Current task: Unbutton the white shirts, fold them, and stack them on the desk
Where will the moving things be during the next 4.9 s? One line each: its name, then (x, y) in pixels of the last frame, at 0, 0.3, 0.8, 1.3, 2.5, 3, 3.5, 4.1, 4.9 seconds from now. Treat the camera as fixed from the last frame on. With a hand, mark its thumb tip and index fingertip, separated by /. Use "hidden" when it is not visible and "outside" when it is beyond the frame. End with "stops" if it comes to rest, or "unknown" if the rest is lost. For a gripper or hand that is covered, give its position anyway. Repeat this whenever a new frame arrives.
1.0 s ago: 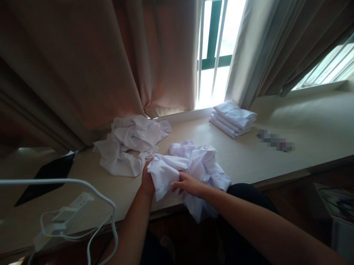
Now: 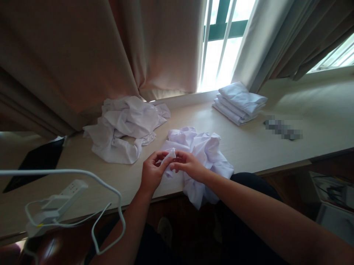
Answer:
left hand: (171, 159)/(169, 155) (174, 158)/(173, 156) (166, 154)/(165, 152) (171, 158)/(173, 153) (173, 158)/(173, 158) (173, 159)/(174, 160) (174, 159)/(175, 160) (175, 159)/(176, 161) (177, 160)/(178, 163)
right hand: (171, 166)/(169, 160) (169, 168)/(174, 164) (178, 155)/(180, 156) (176, 157)/(178, 158) (175, 158)/(177, 158) (177, 158)/(177, 156) (177, 159)/(176, 157) (177, 159)/(175, 159) (178, 162)/(177, 165)

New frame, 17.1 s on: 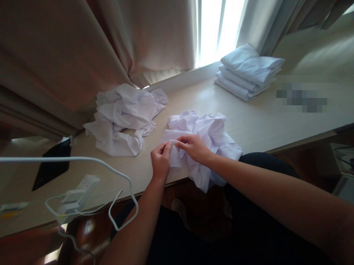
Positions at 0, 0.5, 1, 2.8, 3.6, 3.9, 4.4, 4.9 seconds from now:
crumpled white shirt: (205, 141) (205, 141) (206, 140) (198, 143) (218, 154) (218, 153) (179, 162) (154, 167)
left hand: (171, 143)/(175, 142) (172, 144)/(176, 144) (171, 141)/(176, 141) (151, 148)/(146, 143) (213, 177)/(201, 159) (196, 142)/(192, 136) unknown

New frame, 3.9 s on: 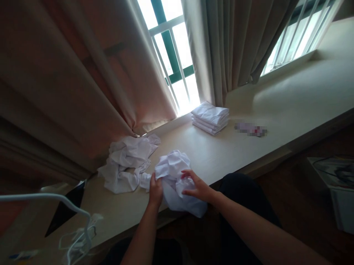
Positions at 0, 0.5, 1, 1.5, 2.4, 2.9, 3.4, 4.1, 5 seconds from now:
crumpled white shirt: (176, 180) (158, 190) (144, 197) (136, 200) (143, 185) (137, 189) (134, 192) (135, 191) (139, 188)
right hand: (184, 193)/(183, 172) (184, 188)/(187, 195) (188, 225)/(187, 216) (164, 187)/(164, 193) (167, 171)/(167, 172) (162, 177)/(165, 177) (159, 184)/(157, 182) (160, 188)/(155, 188) (163, 179)/(163, 179)

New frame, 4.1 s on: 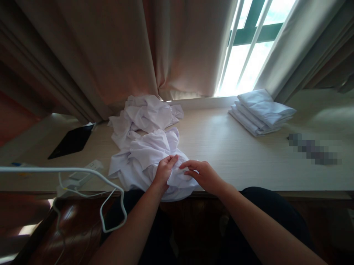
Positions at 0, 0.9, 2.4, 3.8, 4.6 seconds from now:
crumpled white shirt: (152, 162) (158, 160) (161, 160) stops
left hand: (179, 156)/(180, 160) (190, 161)/(191, 161) (191, 164)/(192, 162) (194, 165)/(193, 164) (195, 165)/(193, 164)
right hand: (187, 172)/(180, 170) (191, 163)/(191, 162) (196, 162)/(194, 161) stops

